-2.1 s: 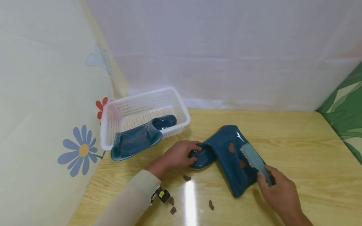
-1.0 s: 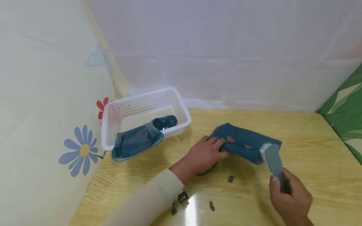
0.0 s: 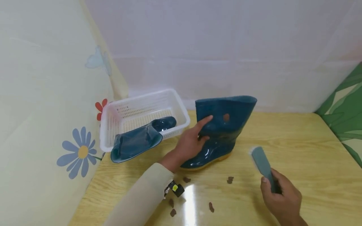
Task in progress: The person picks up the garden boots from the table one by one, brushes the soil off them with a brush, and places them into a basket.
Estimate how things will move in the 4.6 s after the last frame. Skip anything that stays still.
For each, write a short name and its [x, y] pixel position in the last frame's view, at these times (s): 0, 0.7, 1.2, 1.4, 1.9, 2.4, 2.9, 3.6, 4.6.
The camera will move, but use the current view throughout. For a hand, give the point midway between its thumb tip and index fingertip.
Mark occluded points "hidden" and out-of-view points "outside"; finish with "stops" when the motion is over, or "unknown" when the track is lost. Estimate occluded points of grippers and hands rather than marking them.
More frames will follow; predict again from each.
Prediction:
dark teal rubber boot: [219, 130] [217, 135] stops
grey-blue scrub brush: [265, 169] [242, 161] [234, 159] [239, 157] [232, 159] [232, 159] stops
right hand: [263, 174] [239, 167] [233, 166] [235, 164] [230, 165] stops

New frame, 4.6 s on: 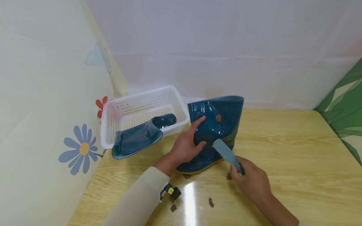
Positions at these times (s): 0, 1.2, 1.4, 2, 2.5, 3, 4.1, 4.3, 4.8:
grey-blue scrub brush: [228, 156] [234, 156] [234, 159] [234, 159] [239, 155] [241, 157] [232, 135] stops
right hand: [228, 163] [233, 163] [233, 165] [234, 165] [237, 162] [239, 164] [231, 143] stops

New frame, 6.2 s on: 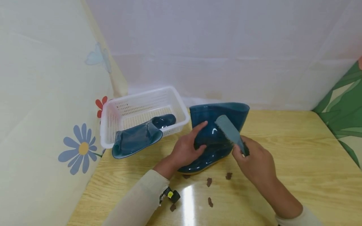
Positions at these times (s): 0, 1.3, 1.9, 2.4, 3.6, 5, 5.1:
grey-blue scrub brush: [232, 134] [232, 143] [231, 139] [234, 137] [231, 140] [234, 139] [233, 136]
right hand: [231, 143] [231, 151] [229, 147] [232, 144] [230, 148] [233, 147] [232, 145]

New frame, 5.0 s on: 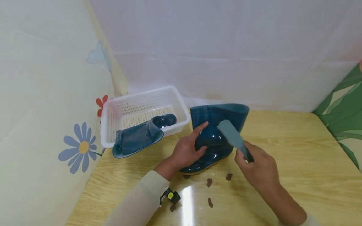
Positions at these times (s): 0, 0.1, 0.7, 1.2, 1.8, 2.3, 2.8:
grey-blue scrub brush: [235, 139] [234, 137] [232, 145] [234, 138] [235, 146] [231, 148] [232, 147]
right hand: [234, 148] [233, 146] [231, 152] [233, 145] [235, 154] stops

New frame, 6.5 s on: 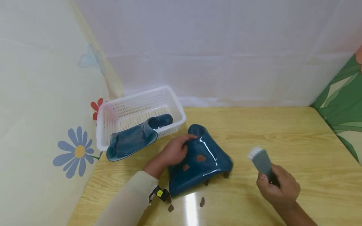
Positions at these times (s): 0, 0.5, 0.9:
left hand: [186, 142] [203, 174] [199, 177]

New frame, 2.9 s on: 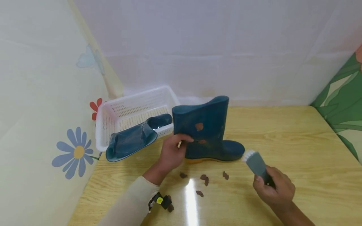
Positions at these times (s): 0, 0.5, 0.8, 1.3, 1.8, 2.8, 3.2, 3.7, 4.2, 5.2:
grey-blue scrub brush: [259, 168] [252, 167] [232, 159] [217, 150] [215, 154] [212, 149] [217, 151] [217, 151] [215, 152] [217, 149]
right hand: [255, 172] [249, 170] [231, 165] [217, 158] stops

